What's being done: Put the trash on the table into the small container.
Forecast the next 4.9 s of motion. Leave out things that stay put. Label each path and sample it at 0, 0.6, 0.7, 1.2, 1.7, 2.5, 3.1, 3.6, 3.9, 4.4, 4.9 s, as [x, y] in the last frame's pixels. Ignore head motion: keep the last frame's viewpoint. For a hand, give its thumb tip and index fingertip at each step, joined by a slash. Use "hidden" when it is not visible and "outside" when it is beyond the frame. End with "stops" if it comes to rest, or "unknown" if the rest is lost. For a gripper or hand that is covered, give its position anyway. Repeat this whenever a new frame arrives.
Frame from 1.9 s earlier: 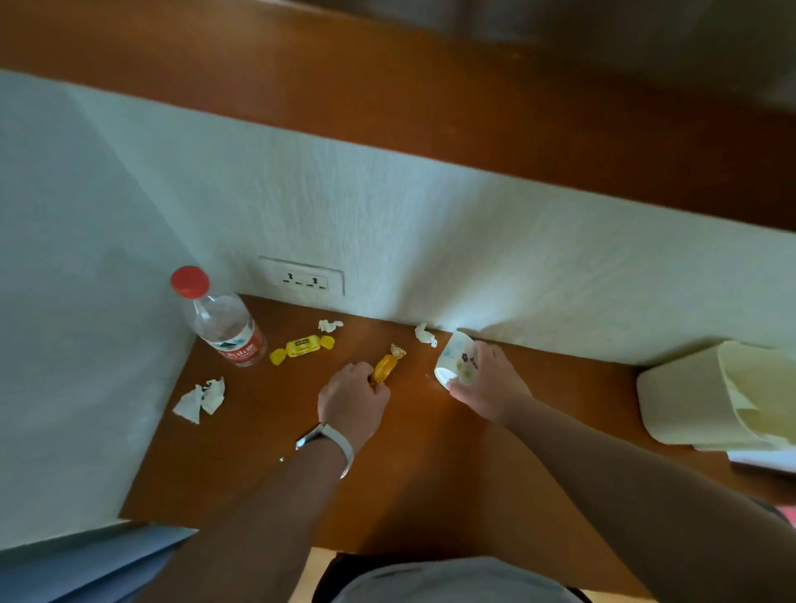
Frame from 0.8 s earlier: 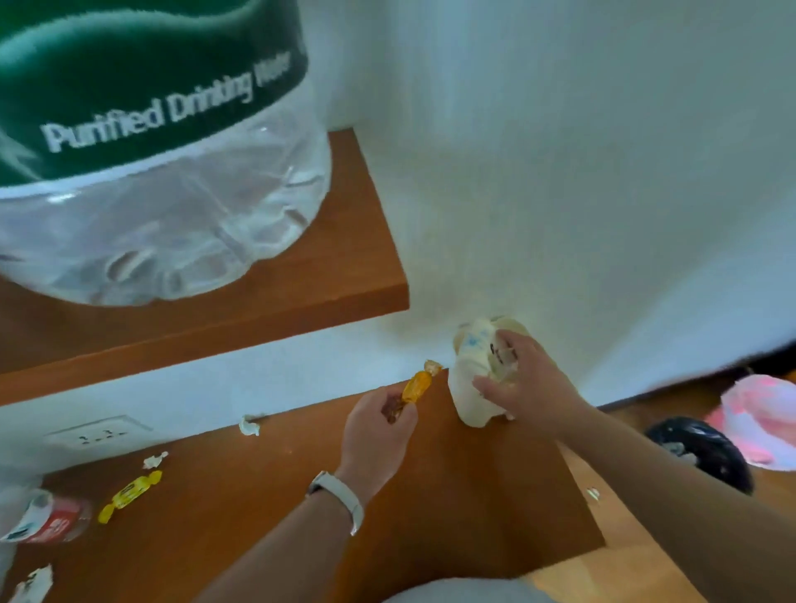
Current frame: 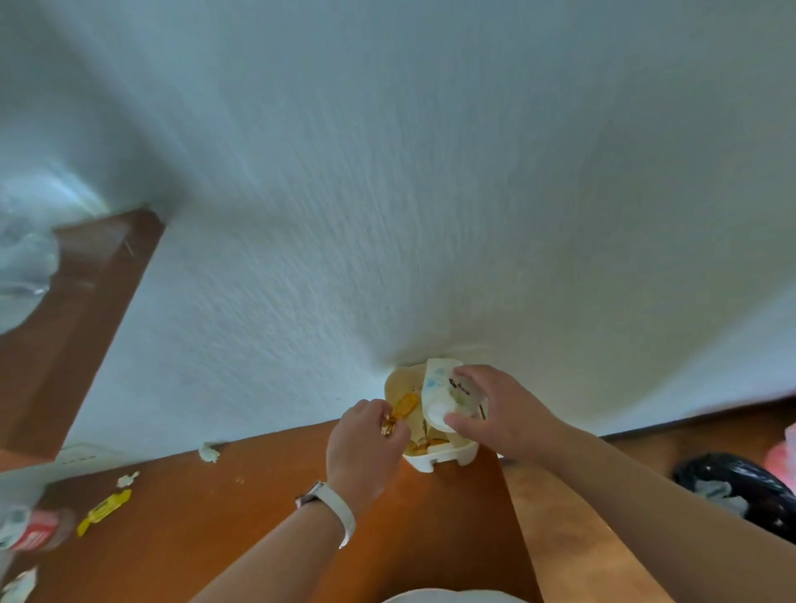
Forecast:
orange candy wrapper: [404, 407] [408, 447] [408, 447] [408, 447] [408, 447] [408, 447] [408, 447] [408, 447] [408, 447] [408, 447] hidden
white patterned paper cup: [448, 395] [420, 421] [419, 419] [415, 422] [421, 404] stops
twisted white tissue scrap: [209, 454] [209, 454] [209, 454] [209, 454] [209, 454] [209, 454] [210, 482] [222, 473] [304, 439] [461, 419] hidden
white tissue piece: [9, 594] [9, 594] [9, 594] [9, 594] [9, 594] [22, 597] [33, 598] [60, 541] [171, 472] [371, 420] hidden
crumpled white tissue piece: [25, 583] [25, 583] [25, 583] [25, 583] [25, 583] [25, 583] [45, 578] [59, 566] [68, 560] stops
left hand: [402, 413]/[395, 407] [405, 444]/[391, 425] [394, 447]/[380, 426] [348, 472]/[338, 442] [205, 553]/[205, 509] outside/[0, 587] [26, 602]/[27, 584] [49, 550]/[57, 531] [166, 476]/[173, 463] [373, 418]/[383, 409] [405, 430]/[408, 417]
right hand: [443, 415]/[451, 364] [409, 430]/[403, 403] [408, 435]/[400, 406] [397, 445]/[398, 417] [277, 508]/[279, 467] [178, 492]/[181, 464] [196, 488]/[197, 480] [206, 480]/[207, 478] [287, 447]/[287, 444] [450, 423]/[448, 411] [443, 421]/[438, 406]

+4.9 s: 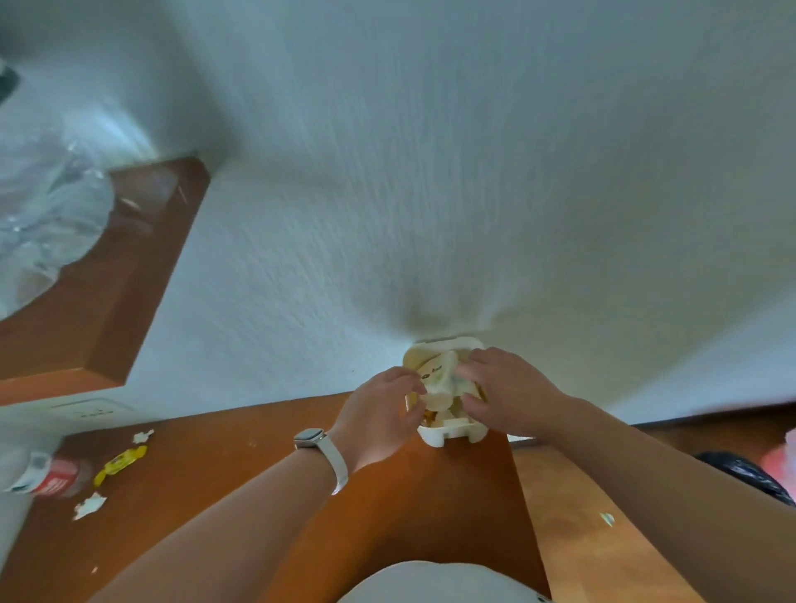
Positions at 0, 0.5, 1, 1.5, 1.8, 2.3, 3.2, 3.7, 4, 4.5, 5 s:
crumpled white tissue piece: [90, 505] [90, 505] [90, 505] [83, 524] [79, 536] [62, 543] [337, 402] [419, 393] hidden hidden hidden
yellow candy wrapper: [121, 463] [121, 463] [121, 463] [121, 463] [118, 465] [145, 478] [391, 386] [476, 379] [480, 397] stops
left hand: [425, 399]/[428, 388] [259, 462]/[256, 431] [100, 528]/[93, 499] [88, 519]/[96, 496] [70, 538]/[80, 518] [60, 539]/[65, 523] [341, 404]/[348, 389] [429, 394]/[430, 377] [432, 402]/[435, 387] [329, 448]/[328, 414] [93, 539]/[74, 506]
right hand: [463, 394]/[457, 379] [331, 420]/[330, 393] [197, 474]/[199, 442] [114, 481]/[111, 456] [115, 481]/[113, 462] [134, 483]/[133, 474] [386, 406]/[385, 392] [484, 395]/[482, 387] [473, 401]/[478, 398] [387, 428]/[389, 414] [213, 487]/[211, 451]

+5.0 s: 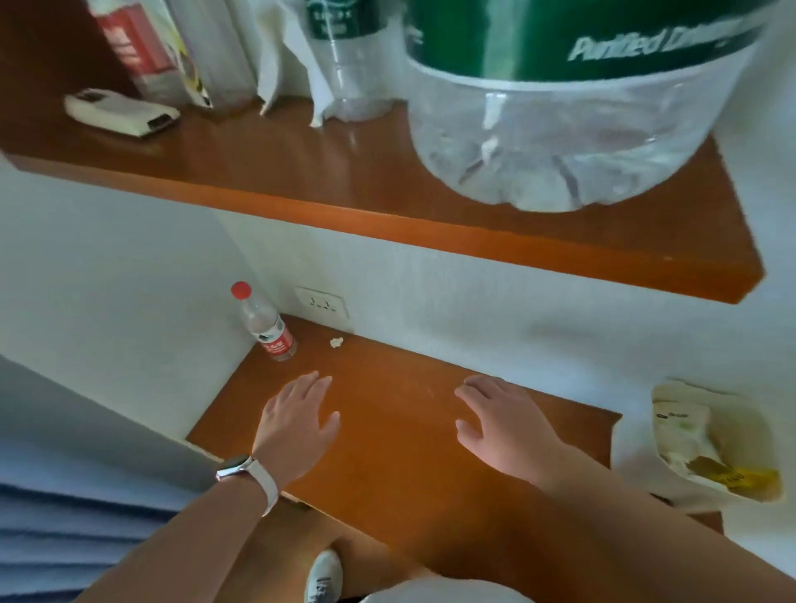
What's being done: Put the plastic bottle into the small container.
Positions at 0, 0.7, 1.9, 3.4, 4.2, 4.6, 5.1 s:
small white tissue scrap: [336, 342] [336, 342] [335, 362] outside outside outside hidden
plastic bottle with red cap: [265, 324] [265, 324] [265, 334] outside [780, 411] [735, 386] [750, 384]
left hand: [342, 408]/[329, 375] [235, 360]/[232, 334] [267, 348]/[252, 320] outside outside/[786, 386] [775, 411]/[738, 365] outside/[744, 360]
right hand: [454, 418]/[452, 386] [309, 369]/[323, 351] [325, 361]/[331, 356] outside outside outside [795, 478]/[787, 462]

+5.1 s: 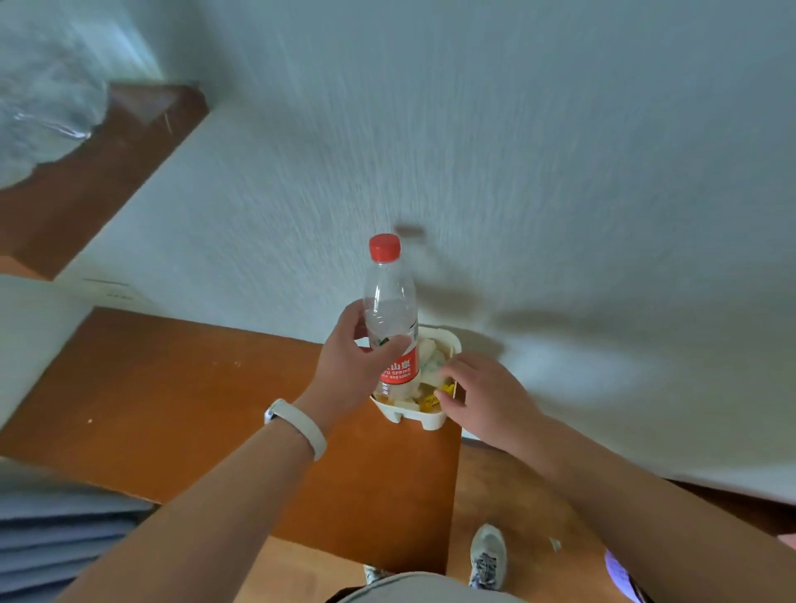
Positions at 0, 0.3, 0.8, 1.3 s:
plastic bottle with red cap: [392, 321] [437, 330] [443, 341] [441, 340]
left hand: [407, 333]/[381, 302] [453, 346]/[431, 309] [453, 369]/[439, 334] [398, 365]/[383, 316]
right hand: [435, 391]/[439, 379] [456, 400]/[454, 375] [427, 428]/[451, 361] [442, 405]/[465, 360]

